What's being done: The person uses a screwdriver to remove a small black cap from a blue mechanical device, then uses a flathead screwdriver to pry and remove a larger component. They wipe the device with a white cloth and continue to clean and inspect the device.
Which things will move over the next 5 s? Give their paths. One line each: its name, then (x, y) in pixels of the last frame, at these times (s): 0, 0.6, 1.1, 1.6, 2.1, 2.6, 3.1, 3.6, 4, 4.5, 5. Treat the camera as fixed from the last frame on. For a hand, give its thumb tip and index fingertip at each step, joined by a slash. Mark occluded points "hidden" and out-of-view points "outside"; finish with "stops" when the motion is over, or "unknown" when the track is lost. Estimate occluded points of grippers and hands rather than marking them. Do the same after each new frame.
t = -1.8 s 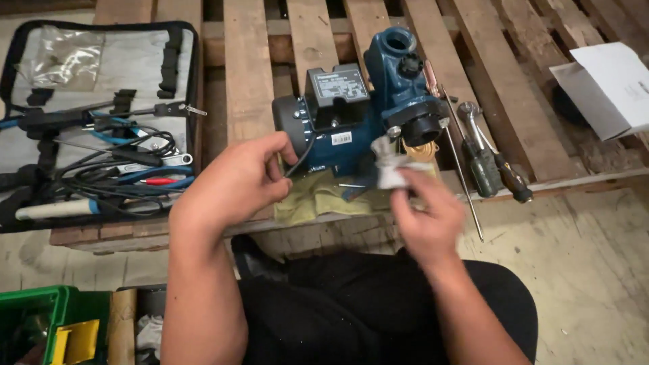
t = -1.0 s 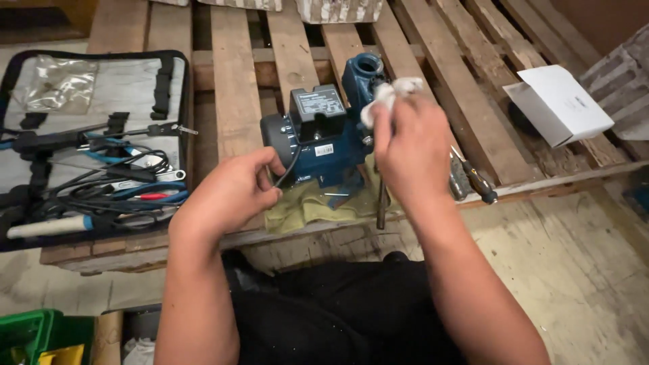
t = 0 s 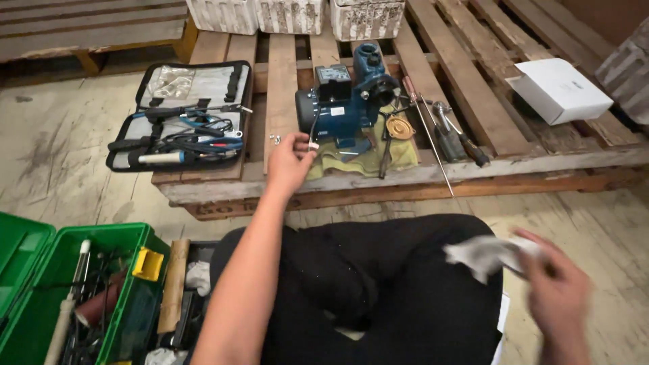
white cloth: (489, 254) (481, 218) (343, 146) (344, 149) (358, 149) (351, 146) (349, 146) (351, 148) (356, 151) (360, 141) (374, 140)
black wire with white connector: (312, 137) (316, 140) (317, 122) (314, 120) (314, 125) (311, 101) stops
small flat blue piece: (354, 151) (354, 151) hidden hidden hidden hidden hidden (340, 168) (341, 175) (340, 200) (338, 226)
left hand: (312, 152)/(308, 141) (310, 155)/(311, 155) (316, 154)/(318, 153) (316, 154)/(317, 154) (319, 155)/(316, 159) (344, 150)/(349, 147) (339, 157)/(339, 144) (337, 152)/(338, 135) (337, 158)/(340, 144) (332, 153)/(333, 151) (339, 147)/(344, 149)
right hand: (521, 250)/(519, 235) (505, 208)/(503, 196) (342, 152)/(344, 148) (343, 154)/(344, 147) (358, 147)/(359, 147) (348, 166)/(341, 151) (351, 158)/(348, 145) (352, 147)/(352, 138) (366, 142)/(367, 139) (375, 126)/(372, 128) (388, 120)/(384, 125)

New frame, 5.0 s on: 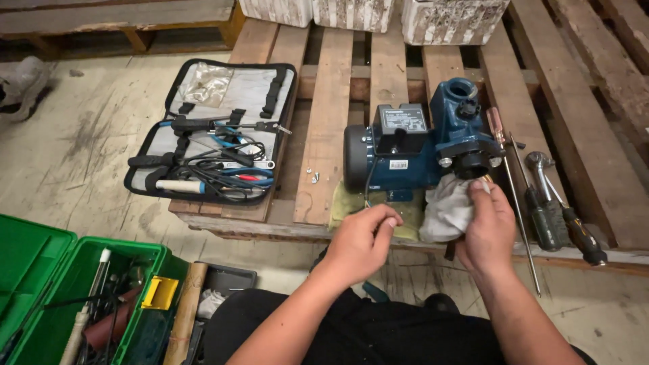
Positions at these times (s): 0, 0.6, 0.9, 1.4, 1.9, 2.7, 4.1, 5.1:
white cloth: (448, 209) (431, 197) (419, 194) (412, 193) (410, 194) (449, 217) (402, 195) (427, 181)
left hand: (393, 220)/(401, 222) (371, 134)/(356, 134) (385, 154)/(368, 131) (383, 157)/(366, 132) (383, 159)/(366, 132) (383, 159)/(368, 131) (383, 160)/(369, 133) (371, 161)/(367, 131)
right hand: (475, 182)/(468, 189) (422, 204)/(428, 196) (390, 208)/(396, 203) (387, 208)/(392, 196) (388, 211)/(391, 202) (462, 196)/(461, 188) (399, 212)/(400, 198) (407, 196)/(422, 165)

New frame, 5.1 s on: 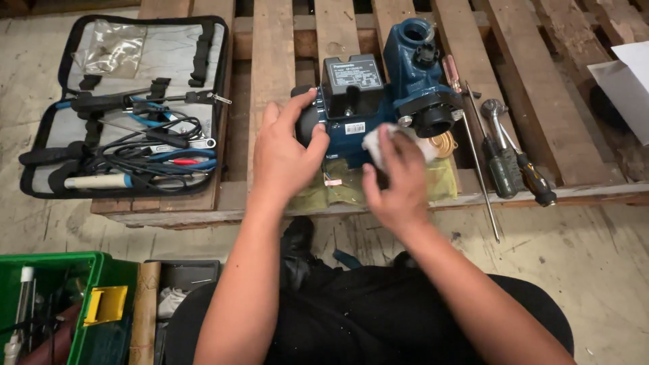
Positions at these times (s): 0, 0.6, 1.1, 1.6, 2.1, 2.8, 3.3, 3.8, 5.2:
white cloth: (385, 145) (364, 124) (371, 122) (368, 140) (387, 162) (371, 159) (356, 164) (371, 161) (383, 95)
left hand: (322, 128)/(314, 93) (319, 129)/(312, 91) (319, 129)/(313, 90) (321, 128)/(313, 91) (299, 128)/(305, 96) (293, 123)/(287, 105) (331, 154)/(291, 94) (328, 156)/(291, 93) (324, 156)/(288, 94)
right hand: (366, 163)/(379, 128) (342, 160)/(335, 121) (350, 145)/(383, 86) (350, 151)/(381, 106) (385, 177)/(373, 147) (371, 161)/(372, 134) (333, 189)/(331, 169) (360, 171)/(364, 165) (364, 162)/(381, 100)

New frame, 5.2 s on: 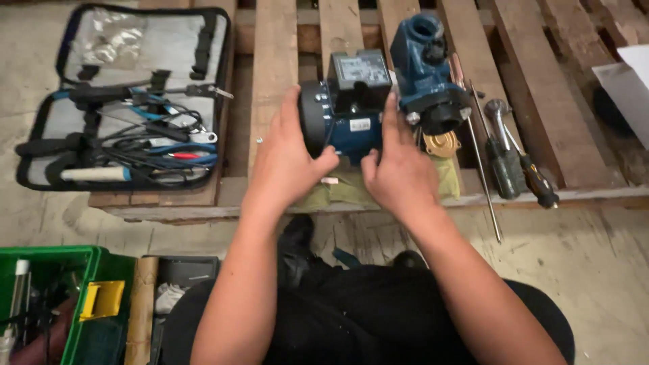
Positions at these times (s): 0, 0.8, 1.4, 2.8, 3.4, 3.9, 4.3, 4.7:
white cloth: (393, 89) (457, 145) (476, 98) (446, 104) (432, 111) (476, 112) (472, 98) (475, 94)
right hand: (371, 157)/(390, 95) (496, 126)/(497, 121) (475, 113)/(470, 105) (425, 122)/(422, 116) (406, 130)/(409, 126) (480, 105)/(476, 101) (467, 115)/(459, 106) (468, 111)/(459, 104)

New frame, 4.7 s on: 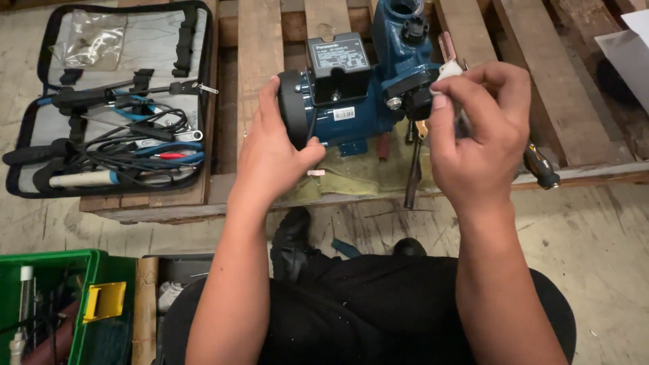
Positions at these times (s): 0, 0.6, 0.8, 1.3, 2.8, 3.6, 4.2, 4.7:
white cloth: (451, 75) (439, 83) (457, 105) (450, 111) (423, 99) (406, 121) (418, 99) (422, 103)
right hand: (445, 94)/(436, 87) (419, 106)/(412, 99) (465, 86)/(482, 67) (463, 93)/(454, 90) (403, 112)/(399, 103) (394, 131)/(395, 129) (397, 118)/(401, 107) (405, 114)/(403, 111)

